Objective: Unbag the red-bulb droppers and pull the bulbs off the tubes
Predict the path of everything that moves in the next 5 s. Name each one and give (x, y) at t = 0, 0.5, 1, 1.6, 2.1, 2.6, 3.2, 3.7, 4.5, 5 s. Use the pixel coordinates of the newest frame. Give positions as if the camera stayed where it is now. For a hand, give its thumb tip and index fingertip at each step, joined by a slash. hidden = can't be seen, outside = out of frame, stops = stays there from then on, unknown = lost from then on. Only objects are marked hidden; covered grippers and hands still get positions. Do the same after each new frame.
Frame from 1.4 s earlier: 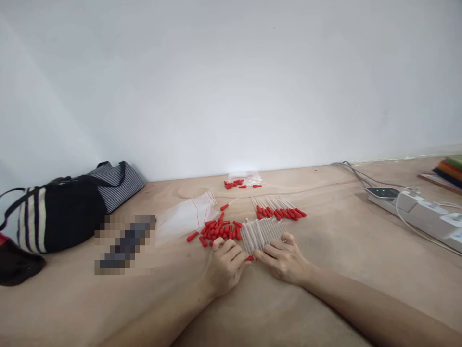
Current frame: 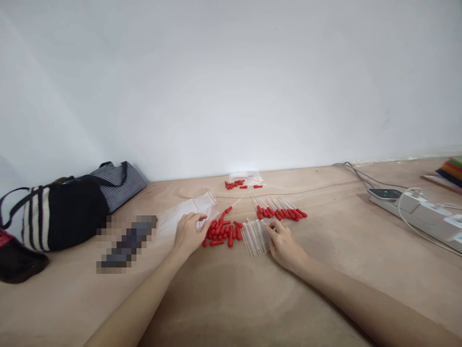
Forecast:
red-bulb dropper: (230, 208) (229, 205) (247, 245) (251, 248) (251, 249) (240, 241) (244, 239) (268, 228) (306, 207) hidden
red-bulb dropper: hidden hidden hidden hidden hidden hidden hidden hidden (268, 200) (280, 196)
left hand: (209, 220)/(208, 219) (230, 206)/(226, 211) (244, 245)/(242, 246) (248, 246)/(246, 249) (244, 247)/(246, 251) (239, 243)/(244, 239) (242, 244)/(242, 242) (265, 235)/(260, 231) (274, 206)/(273, 204) (262, 204)/(263, 207)
right hand: (272, 236)/(263, 233) (279, 220)/(276, 222) (258, 243)/(253, 236) (260, 245)/(257, 248) (262, 247)/(257, 248) (280, 221)/(274, 220) (269, 221)/(267, 221) (270, 220)/(270, 219) (300, 207)/(300, 212) (287, 208)/(286, 206)

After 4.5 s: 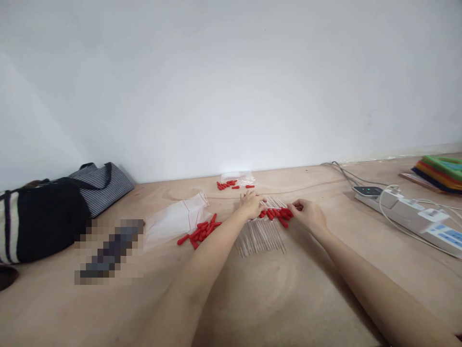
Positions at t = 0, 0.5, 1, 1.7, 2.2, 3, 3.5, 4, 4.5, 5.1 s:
red-bulb dropper: (260, 200) (271, 196) (244, 221) (241, 248) (222, 245) (196, 229) hidden hidden hidden hidden
red-bulb dropper: hidden hidden hidden hidden hidden hidden (277, 216) (278, 221) (237, 247) (240, 252)
red-bulb dropper: hidden hidden hidden hidden hidden hidden (250, 208) (239, 209) stops
left hand: (265, 206)/(265, 204) (254, 205)/(254, 207) (242, 239)/(240, 226) (239, 247)/(235, 252) (223, 240)/(224, 242) (203, 224)/(202, 224) (254, 214)/(247, 215) (233, 209)/(231, 215) (234, 252)/(235, 249) (238, 252)/(234, 256)
right hand: (290, 206)/(290, 211) (278, 207)/(277, 206) (254, 227)/(247, 225) (254, 244)/(246, 244) (264, 234)/(254, 231) (269, 228)/(261, 224) (277, 216)/(272, 216) (274, 216)/(269, 214) (249, 244)/(240, 242) (255, 249)/(247, 251)

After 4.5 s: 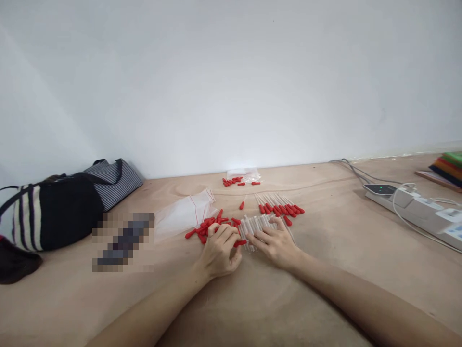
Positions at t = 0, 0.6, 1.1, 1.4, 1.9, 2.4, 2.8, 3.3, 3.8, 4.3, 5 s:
red-bulb dropper: (243, 242) (246, 247) (210, 223) (194, 222) hidden hidden hidden hidden hidden hidden hidden
red-bulb dropper: (243, 204) (243, 204) (243, 204) (243, 204) (243, 204) (221, 184) (224, 188) (239, 245) (244, 247) (203, 215) (196, 218)
left hand: (240, 246)/(242, 244) (244, 247)/(241, 251) (214, 223)/(217, 222) (199, 223)/(200, 220) (208, 206)/(209, 204) (224, 188)/(222, 184) (222, 196)/(226, 193) (241, 246)/(244, 244) (243, 249)/(242, 254) (208, 221)/(212, 214) (206, 221)/(205, 222)
right hand: (255, 240)/(247, 237) (261, 244)/(254, 246) (273, 224)/(263, 221) (280, 225)/(269, 222) (273, 225)/(270, 225) (274, 222)/(270, 218) (273, 220)/(268, 218) (258, 242)/(245, 240) (259, 246)/(252, 247) (279, 216)/(270, 210) (273, 227)/(265, 228)

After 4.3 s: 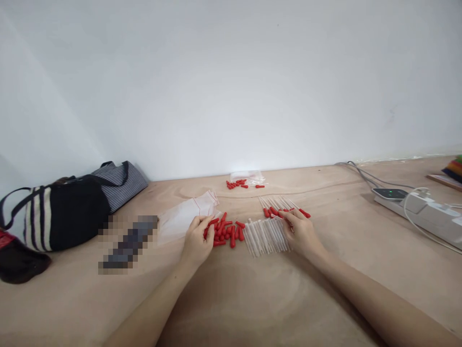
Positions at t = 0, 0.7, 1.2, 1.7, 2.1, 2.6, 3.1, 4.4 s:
red-bulb dropper: (266, 211) (266, 211) (266, 211) (265, 210) (265, 208) (240, 240) (242, 245) (191, 224)
left hand: (212, 225)/(216, 217) (210, 224)/(209, 224) (225, 214)/(227, 213) (266, 211)/(264, 212) (264, 207)/(264, 202) (240, 242)/(241, 241) (243, 247)/(245, 244) (196, 223)/(195, 219)
right hand: (285, 220)/(275, 214) (278, 231)/(270, 231) (286, 218)/(282, 219) (292, 213)/(288, 214) (291, 215)/(286, 216) (261, 244)/(254, 234) (257, 245)/(251, 240) (290, 225)/(282, 226)

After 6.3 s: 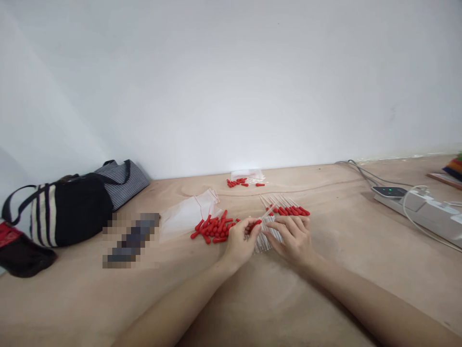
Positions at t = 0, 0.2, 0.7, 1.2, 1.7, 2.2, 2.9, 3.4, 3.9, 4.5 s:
red-bulb dropper: (258, 222) (250, 246) (252, 252) (211, 217) (192, 229) (196, 239) hidden hidden hidden hidden
red-bulb dropper: hidden hidden hidden hidden (304, 211) (304, 211) (298, 211) (264, 218) (248, 244) (252, 252)
left hand: (261, 227)/(263, 225) (251, 248)/(255, 243) (249, 253)/(250, 258) (211, 221)/(213, 216) (197, 231)/(192, 230) (198, 243)/(198, 242) (199, 230)/(197, 232) (261, 226)/(264, 226) (249, 246)/(252, 243) (249, 254)/(247, 259)
right hand: (267, 231)/(264, 227) (266, 239)/(254, 235) (263, 249)/(258, 254) (284, 219)/(275, 219) (289, 224)/(283, 222) (287, 219)/(284, 219) (293, 212)/(295, 214) (270, 220)/(268, 226) (264, 241)/(251, 238) (262, 249)/(260, 251)

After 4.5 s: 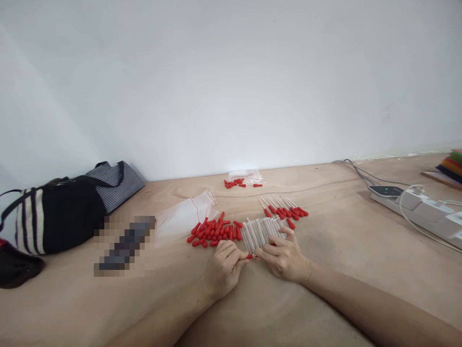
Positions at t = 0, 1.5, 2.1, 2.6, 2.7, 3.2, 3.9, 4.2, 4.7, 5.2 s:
red-bulb dropper: (250, 256) (188, 224) hidden hidden hidden hidden hidden hidden hidden hidden
red-bulb dropper: (302, 212) (302, 212) (303, 210) (290, 211) (270, 216) (242, 241) (248, 253) (218, 227) (183, 231) (173, 227)
left hand: (248, 258)/(245, 263) (193, 220)/(192, 221) (195, 219)/(193, 221) (246, 231)/(249, 227) (260, 229)/(263, 223) (246, 244)/(246, 244) (244, 251)/(240, 259) (219, 229)/(219, 228) (187, 226)/(184, 228) (181, 223)/(180, 227)
right hand: (261, 253)/(259, 254) (281, 223)/(280, 222) (302, 208)/(305, 210) (285, 206)/(284, 218) (273, 215)/(273, 225) (263, 239)/(255, 236) (264, 250)/(258, 250) (285, 222)/(274, 215) (283, 225)/(275, 219) (296, 208)/(298, 208)

